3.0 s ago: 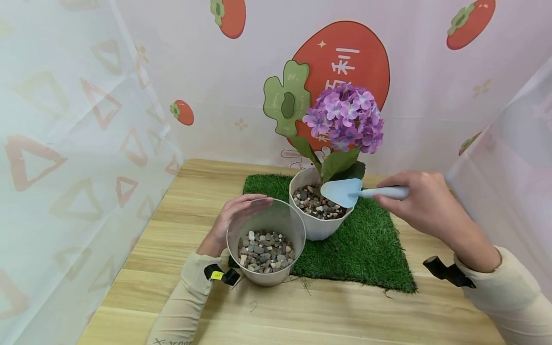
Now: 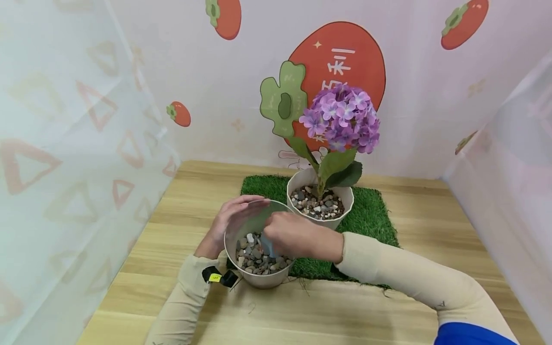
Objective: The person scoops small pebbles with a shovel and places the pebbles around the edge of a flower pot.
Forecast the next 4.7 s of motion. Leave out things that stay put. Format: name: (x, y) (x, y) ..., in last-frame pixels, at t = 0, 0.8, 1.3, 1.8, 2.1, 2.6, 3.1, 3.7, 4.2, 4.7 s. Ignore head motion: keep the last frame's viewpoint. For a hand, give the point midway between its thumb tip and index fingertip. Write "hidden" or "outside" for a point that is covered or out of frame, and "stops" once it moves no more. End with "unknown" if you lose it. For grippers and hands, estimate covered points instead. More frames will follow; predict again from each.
light blue plastic shovel: hidden (263, 248) (266, 247) (270, 243) (273, 240) (282, 230) (294, 224) (319, 214) (341, 199) (343, 197)

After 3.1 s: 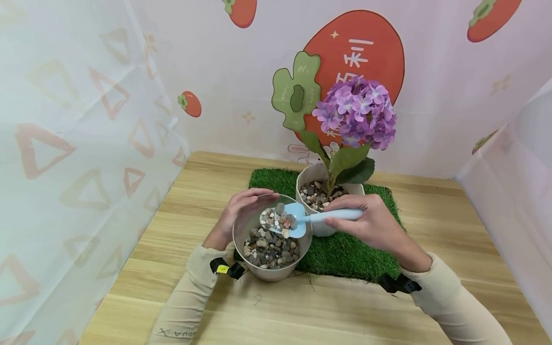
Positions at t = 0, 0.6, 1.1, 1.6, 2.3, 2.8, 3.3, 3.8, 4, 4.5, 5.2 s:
light blue plastic shovel: (304, 218) (330, 210) (352, 196) (354, 193) (338, 194) (333, 189) (333, 186) (337, 189) (338, 185) (330, 183) (298, 212)
right hand: (324, 217) (349, 212) (373, 200) (371, 197) (346, 197) (339, 191) (341, 184) (345, 187) (345, 186) (342, 186) (309, 213)

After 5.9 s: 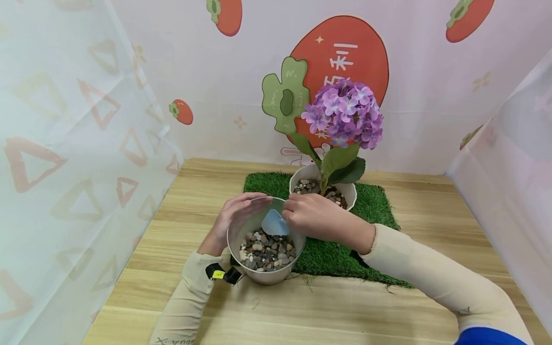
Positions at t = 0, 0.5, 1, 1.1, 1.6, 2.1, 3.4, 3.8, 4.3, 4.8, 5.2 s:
light blue plastic shovel: (275, 222) (258, 231) (266, 243) (268, 243) (272, 245) (271, 248) (284, 234) (292, 227) (308, 220) (331, 211) (345, 206)
right hand: (287, 217) (268, 233) (272, 245) (273, 246) (272, 247) (273, 248) (299, 226) (308, 221) (326, 214) (352, 207) (367, 204)

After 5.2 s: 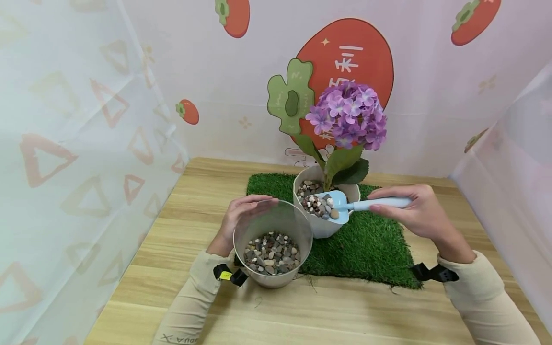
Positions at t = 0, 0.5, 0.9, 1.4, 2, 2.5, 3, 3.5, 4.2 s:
light blue plastic shovel: (348, 206) (358, 200) (354, 199) (349, 199) (349, 199) (352, 194) (349, 189) (311, 207) (275, 227)
right hand: (371, 205) (379, 200) (372, 201) (367, 201) (367, 203) (368, 200) (366, 197) (326, 210) (284, 224)

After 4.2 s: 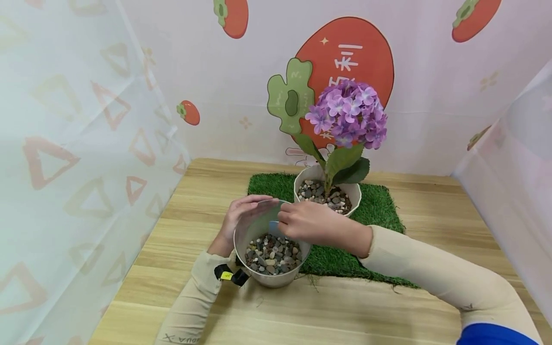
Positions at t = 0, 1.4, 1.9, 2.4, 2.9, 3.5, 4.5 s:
light blue plastic shovel: (276, 227) (281, 253) (277, 250) (283, 246) (296, 238) (309, 233) (348, 207)
right hand: (285, 224) (281, 249) (282, 247) (295, 239) (309, 233) (325, 229) (368, 206)

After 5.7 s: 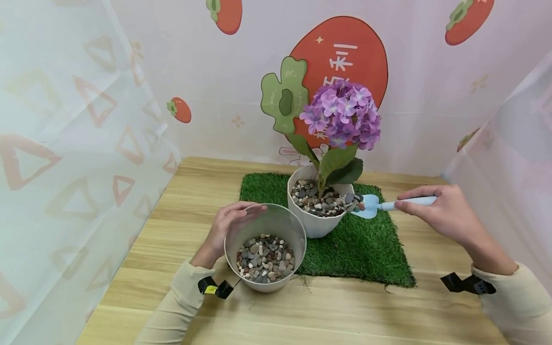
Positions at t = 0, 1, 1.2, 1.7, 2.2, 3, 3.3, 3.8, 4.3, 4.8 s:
light blue plastic shovel: (379, 206) (383, 196) (383, 191) (376, 189) (358, 191) (300, 218) (284, 225) (274, 235) (268, 243) (267, 254)
right hand: (396, 204) (395, 192) (395, 189) (389, 191) (378, 196) (309, 219) (289, 227) (281, 231) (270, 246) (269, 254)

